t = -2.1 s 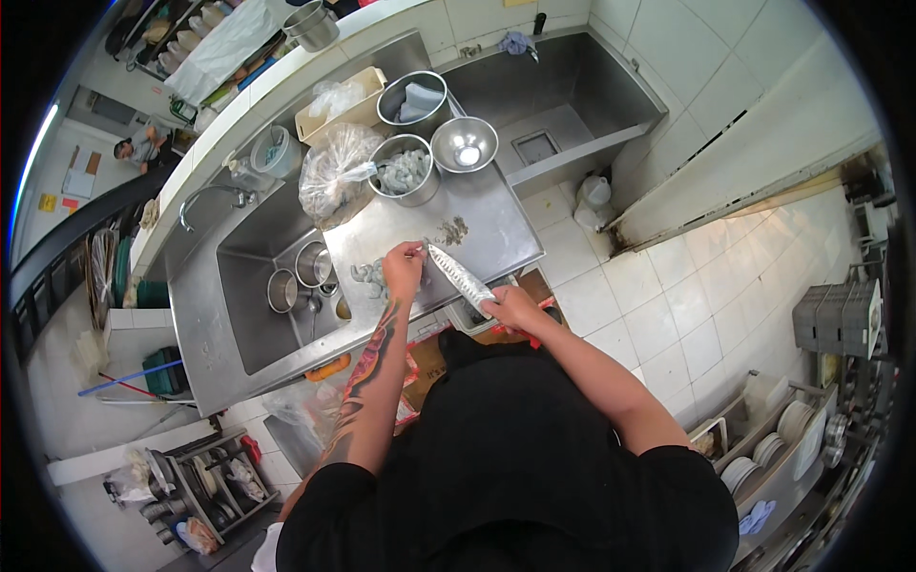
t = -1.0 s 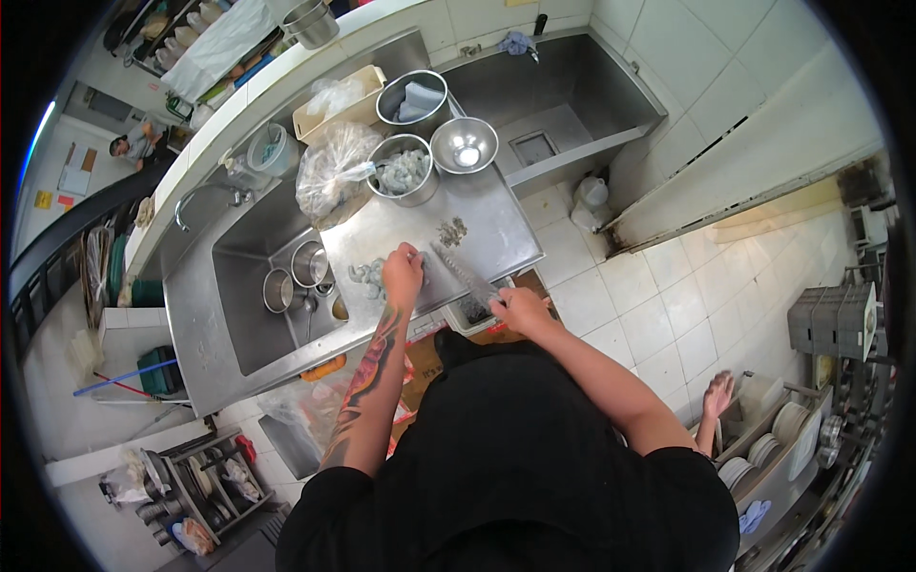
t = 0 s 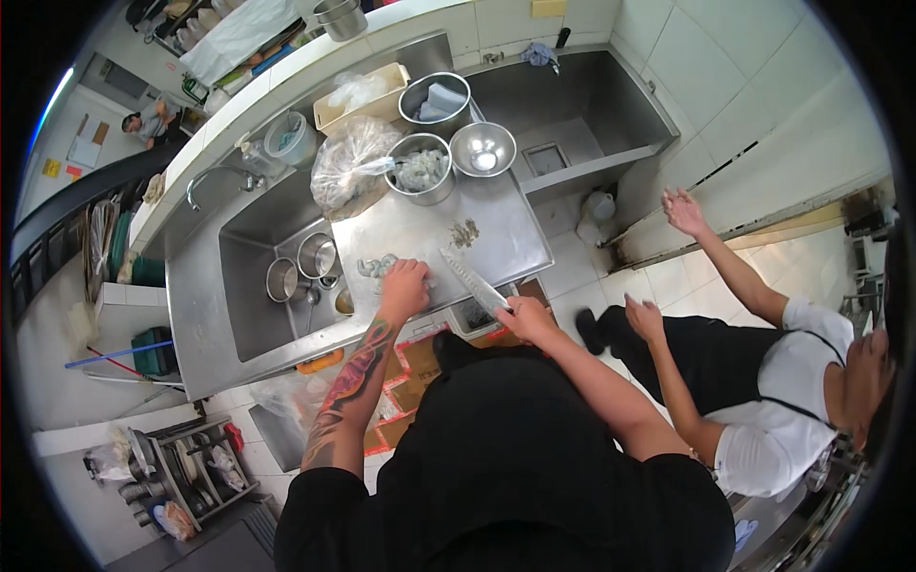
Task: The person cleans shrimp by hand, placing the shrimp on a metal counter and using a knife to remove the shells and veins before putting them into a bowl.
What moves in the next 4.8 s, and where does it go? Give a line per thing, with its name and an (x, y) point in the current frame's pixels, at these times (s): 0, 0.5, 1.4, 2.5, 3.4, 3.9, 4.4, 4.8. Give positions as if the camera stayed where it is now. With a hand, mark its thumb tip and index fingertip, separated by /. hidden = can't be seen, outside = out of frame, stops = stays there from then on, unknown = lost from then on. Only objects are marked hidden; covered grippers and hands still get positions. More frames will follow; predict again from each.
large kitchen knife: (479, 289) (476, 283) (466, 272) (466, 287) (470, 290) (471, 283) (474, 284) (485, 277)
raw gray shrimp: (426, 280) (430, 257) (427, 255) (428, 254) (425, 252) (428, 252) (427, 255) (433, 246)
left hand: (423, 282)/(427, 270) (429, 253)/(423, 252) (423, 254)/(426, 250) (421, 254)/(423, 249) (420, 249)/(416, 245) (421, 251)/(418, 241) (424, 263)/(423, 249) (437, 241)/(427, 230)
right hand: (497, 306)/(511, 311) (492, 301)/(499, 308) (481, 288)/(488, 295) (480, 301)/(487, 310) (490, 308)/(500, 316) (489, 301)/(502, 305) (493, 300)/(505, 304) (500, 296)/(513, 302)

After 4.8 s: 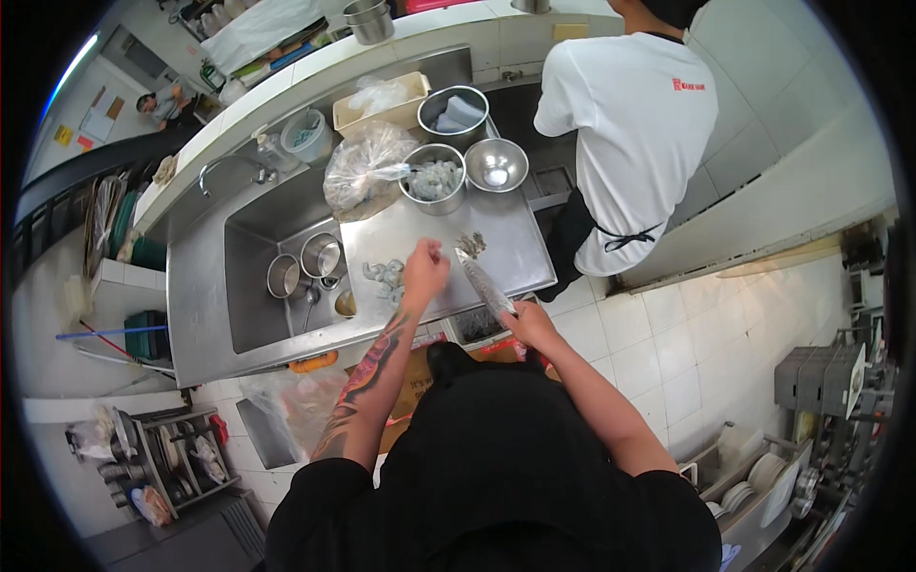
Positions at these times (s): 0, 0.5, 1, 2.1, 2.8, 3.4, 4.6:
large kitchen knife: (488, 289) (490, 289) (481, 290) (469, 280) (473, 296) (484, 298) (484, 297)
left hand: (444, 250)/(436, 238) (360, 250)/(353, 244) (372, 280)/(368, 271) (435, 260)/(432, 256) (433, 260)/(434, 252) (431, 258)/(425, 246) (402, 214)/(402, 204)
right hand: (502, 309)/(514, 316) (506, 312)/(517, 321) (500, 307)/(512, 311) (483, 299)/(492, 308) (487, 314)/(492, 323) (499, 321)/(508, 329) (499, 317)/(513, 323)

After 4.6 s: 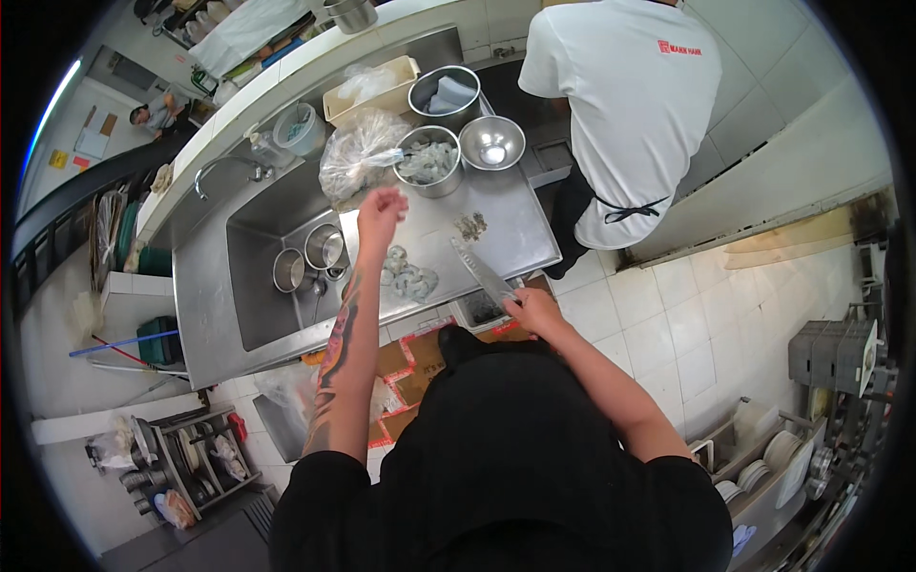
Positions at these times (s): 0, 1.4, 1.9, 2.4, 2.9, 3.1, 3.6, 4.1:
left hand: (400, 200)/(400, 190) (434, 252)/(434, 245) (431, 252)/(429, 243) (429, 251)/(424, 240) (427, 249)/(422, 243) (433, 254)/(428, 244) (428, 264)/(425, 247) (425, 266)/(428, 248)
right hand: (506, 299)/(520, 304) (491, 295)/(498, 302) (491, 305)/(499, 311) (505, 309)/(513, 317) (502, 304)/(515, 307) (501, 299)/(515, 302) (502, 288)/(514, 289) (510, 285)/(520, 284)

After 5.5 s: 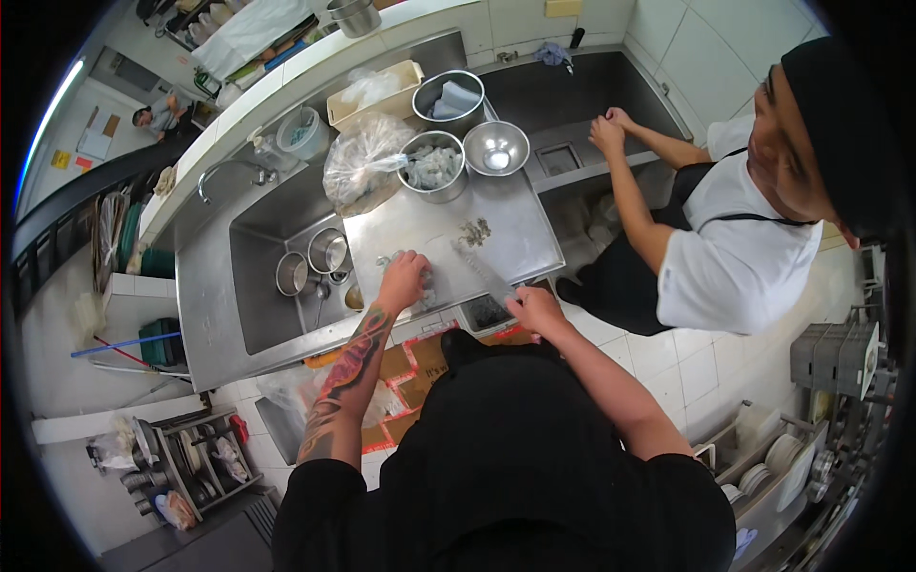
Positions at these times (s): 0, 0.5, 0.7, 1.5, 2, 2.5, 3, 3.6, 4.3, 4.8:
large kitchen knife: (490, 277) (484, 260) (481, 256) (479, 275) (476, 278) (479, 284) (479, 292) (484, 286) (490, 271) (496, 274)
raw gray shrimp: (426, 275) (425, 253) (439, 263) (440, 258) (441, 254) (440, 253) (440, 249) (436, 250) (437, 258) (422, 252)
left hand: (420, 276)/(426, 265) (429, 252)/(423, 245) (438, 265)/(435, 256) (439, 258)/(439, 254) (438, 255)/(437, 250) (438, 252)/(439, 246) (436, 250)/(435, 242) (433, 249)/(430, 239) (433, 258)/(431, 250) (426, 240)/(424, 238)
right hand: (506, 299)/(519, 302) (498, 281)/(509, 283) (502, 288)/(513, 289) (497, 294)/(504, 299) (492, 296)/(499, 304) (495, 302)/(499, 309) (495, 308)/(502, 315) (505, 308)/(516, 313) (506, 294)/(516, 297) (512, 292)/(522, 300)

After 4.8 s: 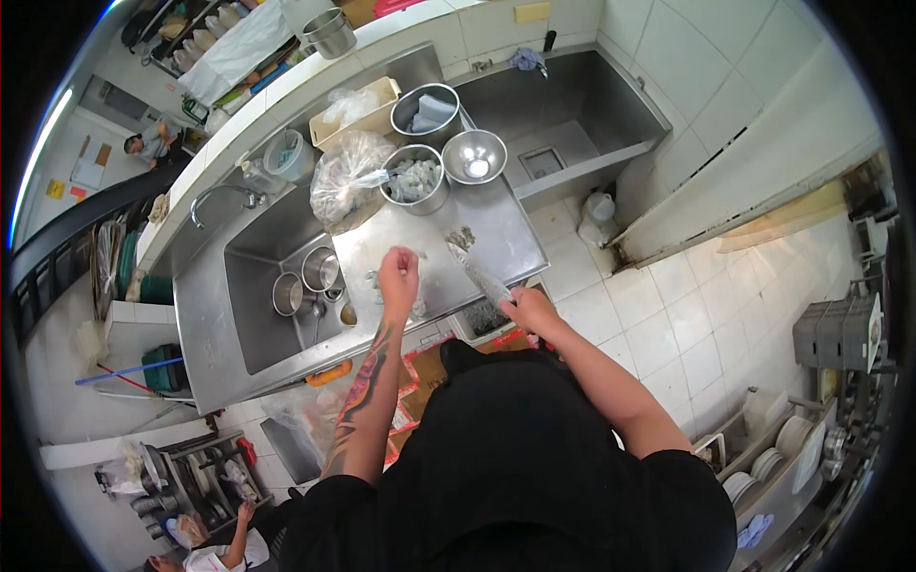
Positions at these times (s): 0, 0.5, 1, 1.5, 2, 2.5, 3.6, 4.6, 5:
large kitchen knife: (485, 282) (483, 293) (469, 284) (482, 273) (472, 277) (473, 293) stops
raw gray shrimp: hidden hidden (412, 295) (440, 267) (435, 265) (435, 264) (432, 261) stops
left hand: (414, 253)/(412, 251) (411, 269)/(410, 262) (407, 297)/(405, 289) (438, 266)/(439, 255) (434, 264)/(432, 261) (432, 263)/(431, 260) (427, 263)/(426, 253) stops
right hand: (502, 299)/(513, 306) (500, 310)/(513, 312) (491, 305)/(504, 305) (501, 295)/(514, 301) (490, 296)/(501, 301) (491, 309)/(499, 317) stops

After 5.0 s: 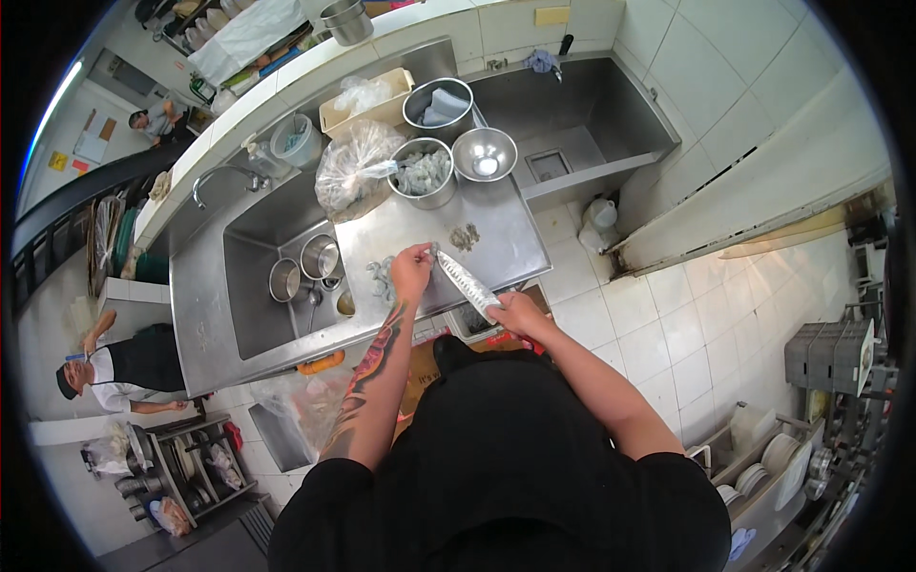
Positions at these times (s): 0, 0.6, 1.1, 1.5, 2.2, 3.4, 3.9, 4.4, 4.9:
raw gray shrimp: hidden hidden hidden hidden hidden (420, 287) (435, 257) stops
left hand: (429, 253)/(428, 240) (428, 254)/(427, 241) (427, 252)/(426, 241) (427, 254)/(425, 241) (429, 262)/(424, 251) (420, 287)/(416, 281) (434, 256)/(434, 252) stops

